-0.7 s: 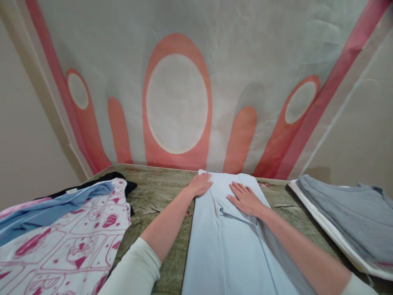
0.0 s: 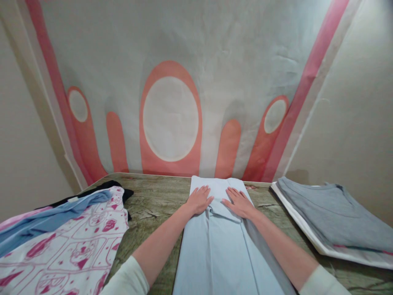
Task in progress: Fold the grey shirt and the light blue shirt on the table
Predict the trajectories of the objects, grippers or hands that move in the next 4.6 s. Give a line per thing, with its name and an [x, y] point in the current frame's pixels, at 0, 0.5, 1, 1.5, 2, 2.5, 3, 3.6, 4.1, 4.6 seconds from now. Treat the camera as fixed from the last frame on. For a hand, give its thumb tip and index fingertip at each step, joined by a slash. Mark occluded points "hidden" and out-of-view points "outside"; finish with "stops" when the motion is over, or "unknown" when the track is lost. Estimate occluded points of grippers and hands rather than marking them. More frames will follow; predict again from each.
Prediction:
light blue shirt: [224, 234] [235, 278] [235, 278] [235, 278] [235, 278] [235, 278] [232, 274] [240, 244] [230, 244] [230, 236]
left hand: [213, 197]/[211, 189] [209, 216]/[207, 203] [195, 252]/[197, 227] [196, 258]/[199, 231] outside outside outside [199, 218]/[205, 227] [197, 210]/[198, 207] [194, 199]/[197, 191]
right hand: [223, 200]/[227, 190] [236, 217]/[236, 203] [251, 250]/[248, 223] [247, 266]/[241, 232] outside/[286, 293] outside outside unknown

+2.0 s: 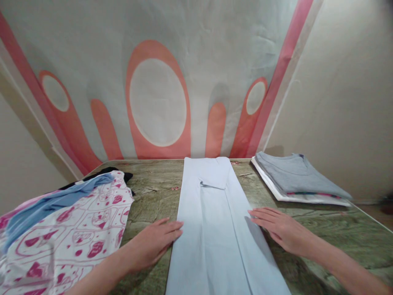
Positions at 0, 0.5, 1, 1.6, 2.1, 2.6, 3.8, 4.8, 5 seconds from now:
light blue shirt: [215, 217] [215, 217] [213, 213] [220, 197] [216, 203] [216, 199] [213, 202] [216, 199] [216, 200]
left hand: [170, 242]/[186, 235] [178, 265]/[197, 260] [183, 251]/[200, 250] [190, 184]/[194, 190] [189, 182]/[190, 181] [186, 175]/[188, 169] [185, 177]/[184, 169] [210, 205]/[207, 188] [197, 193]/[188, 182]
right hand: [269, 232]/[249, 222] [264, 247]/[249, 246] [250, 233]/[240, 233] unknown

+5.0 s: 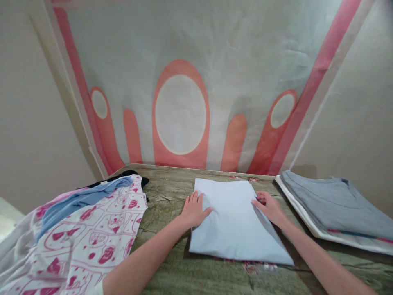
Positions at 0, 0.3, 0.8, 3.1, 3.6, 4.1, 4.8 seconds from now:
light blue shirt: [232, 220] [227, 203] [225, 190] [229, 234] [225, 228] [222, 224] [225, 222]
left hand: [211, 208]/[202, 194] [210, 192]/[204, 183] [209, 175]/[203, 167] outside unknown
right hand: [253, 201]/[256, 194] [245, 188]/[248, 181] [240, 175]/[243, 170] outside/[271, 293] [232, 213]/[228, 205] [222, 226]/[219, 209] [225, 225]/[220, 213]

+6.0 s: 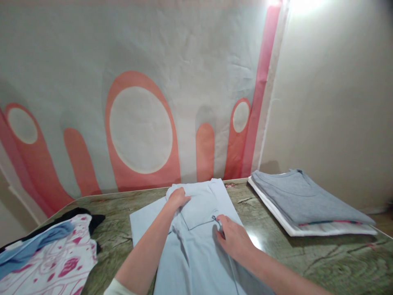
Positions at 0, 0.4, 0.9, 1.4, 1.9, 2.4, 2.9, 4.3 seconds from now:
light blue shirt: [200, 238] [198, 237] [198, 236] [196, 237] [194, 238] [197, 253] [197, 253] [212, 245]
left hand: [189, 198]/[186, 196] [196, 189]/[194, 190] [194, 188]/[196, 182] [189, 192]/[194, 188] [185, 194]/[189, 191] [221, 211]/[222, 203] [225, 223]/[226, 210] [237, 209]/[233, 200]
right hand: [222, 231]/[217, 222] [221, 231]/[218, 222] [228, 230]/[221, 221] [224, 228]/[219, 229] [222, 222]/[218, 222] [218, 227]/[219, 211] [225, 252]/[229, 227] [224, 181]/[226, 186]

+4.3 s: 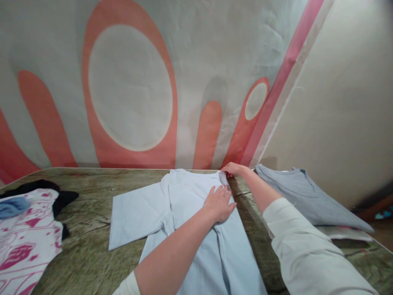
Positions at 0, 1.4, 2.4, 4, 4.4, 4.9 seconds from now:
light blue shirt: [206, 238] [204, 252] [204, 252] [204, 252] [204, 252] [208, 263]
left hand: [237, 202]/[232, 191] [225, 201]/[222, 185] [217, 186]/[214, 178] unknown
right hand: [222, 171]/[224, 175] [217, 190]/[217, 181] [235, 223]/[236, 206] outside/[256, 267] outside/[262, 294] outside

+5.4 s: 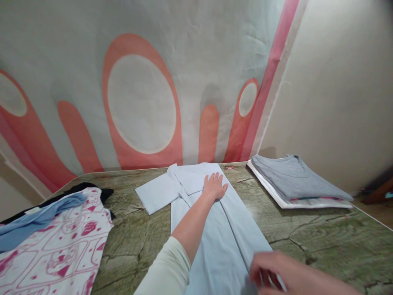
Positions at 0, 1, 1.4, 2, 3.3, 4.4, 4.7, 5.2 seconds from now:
light blue shirt: [212, 223] [206, 215] [201, 211] stops
left hand: [228, 183]/[223, 175] [182, 181]/[181, 176] [156, 187]/[148, 184] [145, 183]/[145, 184] [182, 192]/[187, 191] [196, 190]/[192, 184] [187, 186]/[183, 182] [184, 187]/[179, 179]

